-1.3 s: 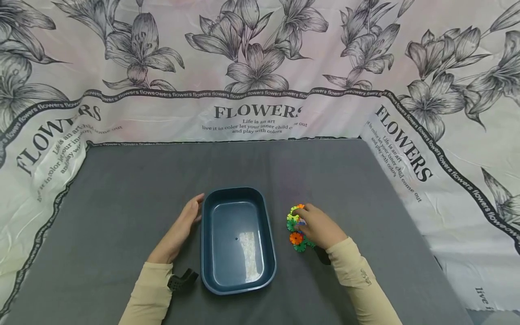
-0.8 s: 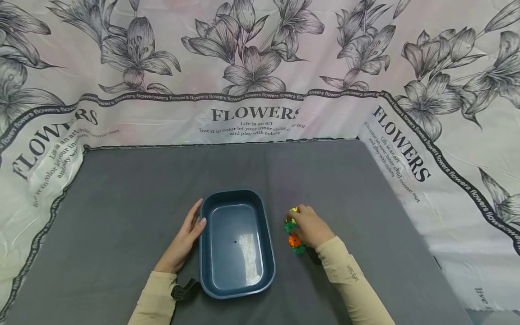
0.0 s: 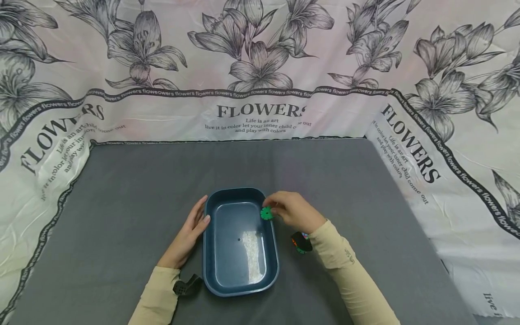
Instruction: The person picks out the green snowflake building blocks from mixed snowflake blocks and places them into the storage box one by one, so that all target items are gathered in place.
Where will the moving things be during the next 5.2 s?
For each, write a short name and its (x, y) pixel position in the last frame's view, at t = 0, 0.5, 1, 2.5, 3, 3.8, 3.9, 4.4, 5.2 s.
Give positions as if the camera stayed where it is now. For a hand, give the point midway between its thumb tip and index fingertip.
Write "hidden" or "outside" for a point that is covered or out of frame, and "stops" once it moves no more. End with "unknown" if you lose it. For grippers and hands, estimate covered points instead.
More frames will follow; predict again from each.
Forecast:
green snowflake block: (266, 214) (225, 258) (224, 271) (224, 277) stops
green snowflake block: hidden (316, 231) (316, 231) (317, 228) (316, 223) (233, 228) (229, 236) (222, 257) (221, 260)
right hand: (271, 210) (232, 249) (231, 264) (321, 225) (319, 219) (238, 221) (233, 228) (225, 250) (239, 231)

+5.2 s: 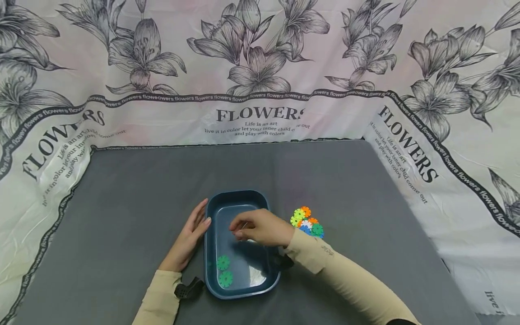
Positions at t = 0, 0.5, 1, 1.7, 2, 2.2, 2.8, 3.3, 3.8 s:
green snowflake block: (318, 230) (318, 230) (318, 231) (290, 205) (246, 210) (229, 226) (220, 245) stops
right hand: (239, 233) (316, 221) (321, 228) (294, 202) (250, 206) (233, 220) (225, 239) (223, 241) (251, 202)

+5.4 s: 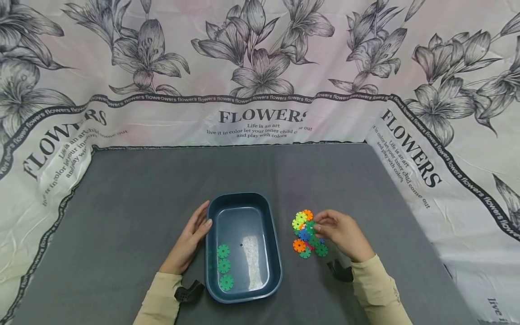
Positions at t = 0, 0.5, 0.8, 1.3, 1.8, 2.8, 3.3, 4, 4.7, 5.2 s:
green snowflake block: (311, 227) (250, 209) (227, 224) (221, 234) stops
green snowflake block: (314, 240) (314, 240) (314, 240) (314, 240) (314, 240) (314, 240) (314, 239) (288, 215) (224, 222) (220, 225)
right hand: (315, 224) (254, 204) (230, 217) (224, 228) (224, 226) (321, 239) (319, 240) (291, 211) (230, 216) (226, 218)

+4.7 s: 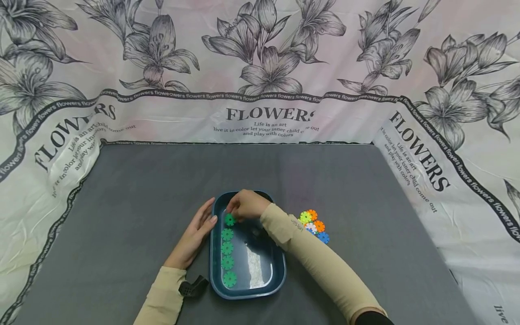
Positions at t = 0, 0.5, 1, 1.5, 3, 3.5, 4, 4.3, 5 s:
green snowflake block: hidden (326, 250) (326, 250) (326, 250) (274, 233) (242, 267) (241, 278) stops
right hand: (235, 213) (231, 215) (240, 207) (329, 219) (277, 228) (246, 262) (246, 269) (248, 266) (317, 224)

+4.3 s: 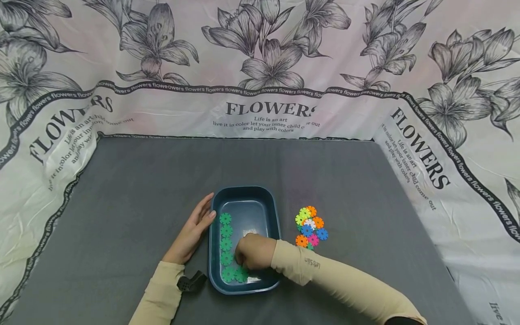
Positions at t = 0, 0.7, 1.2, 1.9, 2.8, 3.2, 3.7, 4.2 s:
green snowflake block: (309, 248) (309, 248) (308, 249) (295, 220) (238, 254) (239, 258) stops
right hand: (247, 263) (317, 222) (312, 248) (299, 218) (246, 249) (246, 252) (241, 256) (270, 227)

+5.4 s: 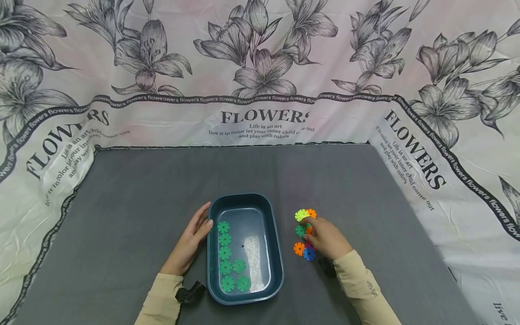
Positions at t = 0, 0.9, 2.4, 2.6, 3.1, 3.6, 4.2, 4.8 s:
green snowflake block: (301, 231) (291, 222) (236, 251) stops
green snowflake block: hidden hidden hidden hidden (310, 227) (310, 227) (309, 231) (306, 207)
right hand: (305, 230) (295, 220) (241, 240) (256, 223) (315, 223) (317, 228) (315, 231) (307, 205)

